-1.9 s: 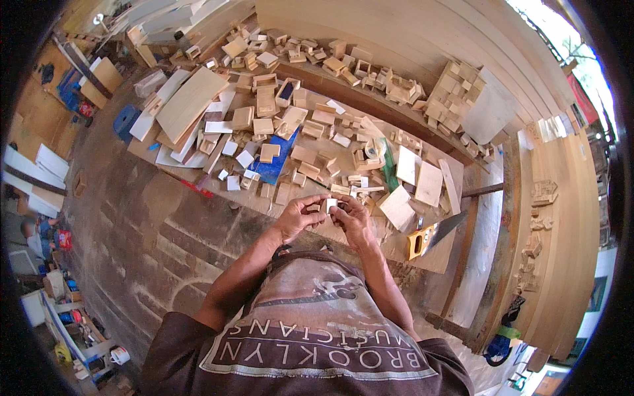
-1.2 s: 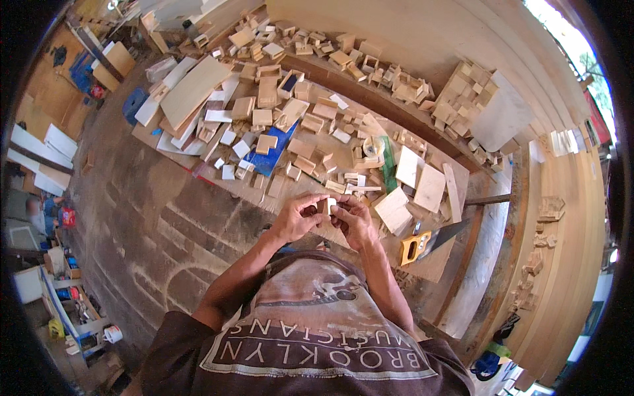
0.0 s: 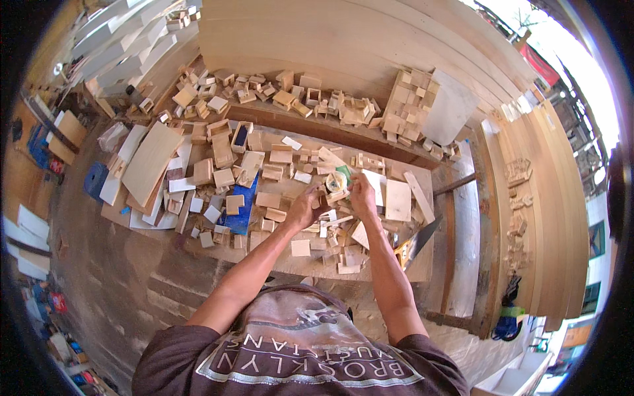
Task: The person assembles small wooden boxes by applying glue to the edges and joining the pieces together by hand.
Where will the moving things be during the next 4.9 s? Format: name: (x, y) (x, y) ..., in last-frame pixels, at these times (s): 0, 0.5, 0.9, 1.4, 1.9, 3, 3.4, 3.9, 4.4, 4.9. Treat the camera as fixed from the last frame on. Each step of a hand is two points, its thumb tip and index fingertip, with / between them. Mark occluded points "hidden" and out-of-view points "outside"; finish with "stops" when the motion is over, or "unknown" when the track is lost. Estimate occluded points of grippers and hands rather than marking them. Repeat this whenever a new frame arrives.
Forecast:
small wooden box frame: (323, 197) (326, 198) (327, 198) hidden hidden hidden hidden (329, 197) (332, 208) (335, 208)
thin glue applicator stick: hidden hidden hidden hidden hidden (343, 182) (344, 183) (355, 183) (342, 201) (348, 201)
left hand: (328, 208)/(325, 192) (328, 212)/(330, 197) (329, 213)/(333, 197) (323, 202)/(328, 190) (321, 204)/(319, 200) (327, 215)/(329, 201) (327, 215)/(330, 199) (335, 207)/(331, 190) (335, 217)/(333, 200) (340, 220)/(336, 201)
right hand: (355, 180)/(352, 178) (337, 178)/(336, 174) (334, 184)/(334, 182) (341, 181)/(341, 180) (338, 182)/(337, 182) (339, 182)/(340, 180) (339, 184)/(340, 181) (366, 182)/(361, 179) (351, 201)/(347, 200) (359, 201)/(354, 200)

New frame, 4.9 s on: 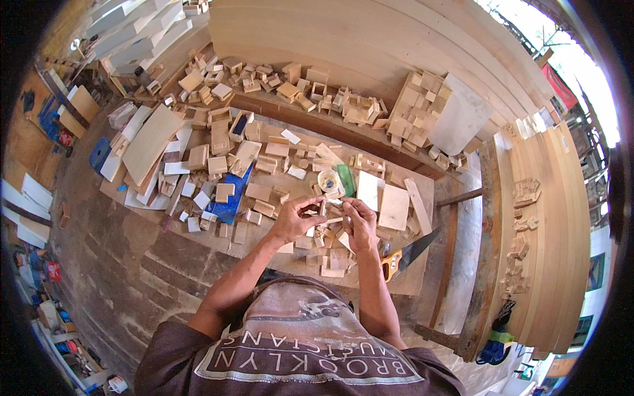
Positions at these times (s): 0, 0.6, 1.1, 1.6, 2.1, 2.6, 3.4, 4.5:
small wooden box frame: (322, 208) (335, 217) (336, 219) (326, 214) (327, 213) (324, 211) (324, 210) (309, 208)
thin glue applicator stick: (336, 202) (353, 195) (357, 200) (339, 207) (340, 211) (338, 221) (338, 217) (319, 210)
left hand: (325, 221)/(324, 201) (339, 229)/(336, 207) (341, 233)/(338, 210) (330, 227)/(328, 203) (331, 226)/(329, 201) (329, 226)/(326, 203) (331, 224)/(325, 202) (323, 211)/(307, 201)
right hand: (347, 203)/(343, 201) (359, 203)/(354, 196) (362, 206)/(355, 199) (351, 213)/(346, 208) (350, 217)/(347, 211) (352, 224)/(347, 219) (350, 222)/(348, 215) (325, 226)/(325, 218)

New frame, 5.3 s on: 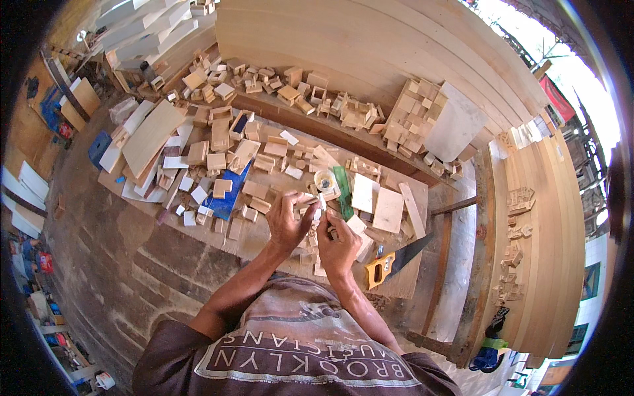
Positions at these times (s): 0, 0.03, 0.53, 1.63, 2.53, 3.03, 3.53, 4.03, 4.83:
small wooden box frame: (307, 202) (307, 202) (306, 199) (282, 203) (306, 207) (327, 218) (326, 218) (324, 223) (321, 223)
small flat wooden panel: hidden hidden hidden hidden (336, 203) (336, 216) (334, 216) (331, 222) hidden
thin glue applicator stick: (322, 203) (321, 202) (326, 201) (328, 183) hidden hidden hidden hidden hidden
left hand: (316, 205)/(300, 197) (316, 205)/(300, 198) (313, 204)/(298, 192) (288, 213)/(281, 196) (309, 219)/(304, 197) (328, 231)/(329, 207) (330, 230)/(329, 206) (327, 236)/(326, 213) (321, 227)/(329, 218)
right hand: (323, 219)/(327, 213) (323, 218)/(327, 212) (331, 213)/(331, 211) (331, 183)/(334, 181) (332, 208)/(330, 198) (342, 215)/(339, 211) (340, 216)/(339, 210) (335, 221)/(335, 216) (323, 231)/(328, 216)

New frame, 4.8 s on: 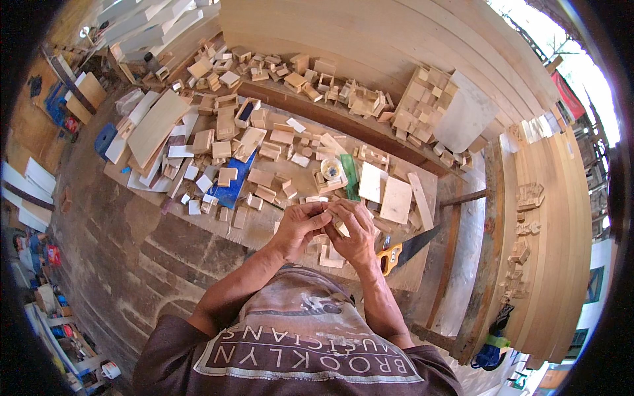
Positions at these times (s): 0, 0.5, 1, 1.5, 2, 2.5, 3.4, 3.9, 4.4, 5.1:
small wooden box frame: (326, 213) (326, 219) (326, 217) (325, 221) (324, 225) (322, 227) (322, 219) (322, 225) (330, 219) (325, 212)
left hand: (325, 216)/(334, 208) (328, 226)/(333, 213) (336, 231)/(331, 206) (330, 237)/(329, 206) (330, 243)/(327, 211) (328, 243)/(327, 212) (328, 229)/(326, 205) (325, 232)/(325, 212) (326, 243)/(318, 200) (331, 229)/(323, 196)
right hand: (328, 221)/(333, 205) (327, 227)/(330, 214) (326, 229)/(339, 210) (335, 235)/(336, 220) (335, 240)/(336, 223) (336, 241)/(334, 225) (317, 234)/(330, 216) (312, 233)/(327, 219) (321, 227)/(339, 206) (318, 226)/(336, 205)

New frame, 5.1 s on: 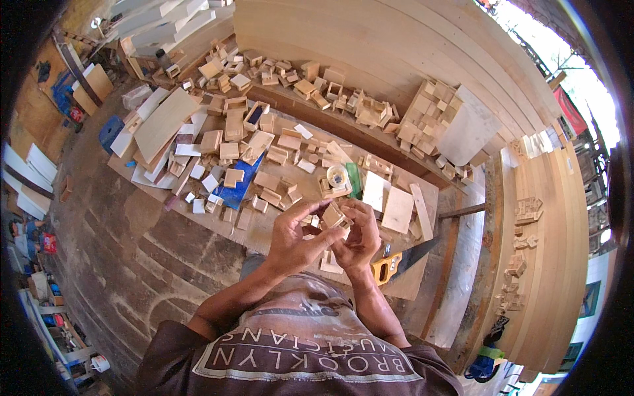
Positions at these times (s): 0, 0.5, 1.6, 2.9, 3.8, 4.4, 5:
small wooden box frame: (333, 216) (329, 218) (337, 212) (300, 208) (298, 203) (294, 197) (295, 196)
small flat wooden panel: (341, 213) (337, 215) (345, 211) hidden (308, 206) (303, 199) (304, 198)
left hand: (339, 232)/(332, 200) (335, 230)/(332, 203) (343, 222)/(345, 201) (304, 231)/(310, 206) (300, 223)/(309, 189) (298, 219)/(306, 182) (298, 211)/(307, 182)
right hand: (326, 229)/(344, 209) (338, 229)/(337, 213) (343, 228)/(348, 211) (325, 234)/(308, 211) (309, 224)/(329, 204) (307, 218)/(324, 200) (304, 216)/(317, 195)

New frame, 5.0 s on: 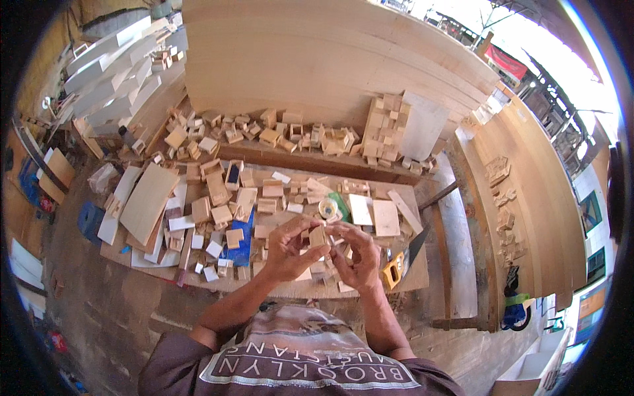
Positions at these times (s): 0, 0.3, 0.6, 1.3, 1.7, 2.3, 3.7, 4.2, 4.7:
small wooden box frame: (317, 237) (320, 233) (316, 232) (310, 237) (301, 249) (284, 270) (271, 280) (278, 237) (306, 202)
left hand: (325, 248)/(323, 222) (327, 240)/(323, 224) (323, 237)/(321, 225) (315, 241)/(313, 230) (305, 253)/(304, 242) (288, 282)/(287, 259) (268, 280)/(274, 270) (275, 237)/(278, 231) (304, 202)/(306, 200)
right hand: (328, 249)/(336, 230) (316, 245)/(331, 226) (313, 244)/(331, 228) (305, 249)/(318, 238) (299, 259)/(308, 246) (287, 285)/(289, 261) (280, 301)/(283, 274) (332, 218)/(327, 210) (333, 217)/(330, 216)

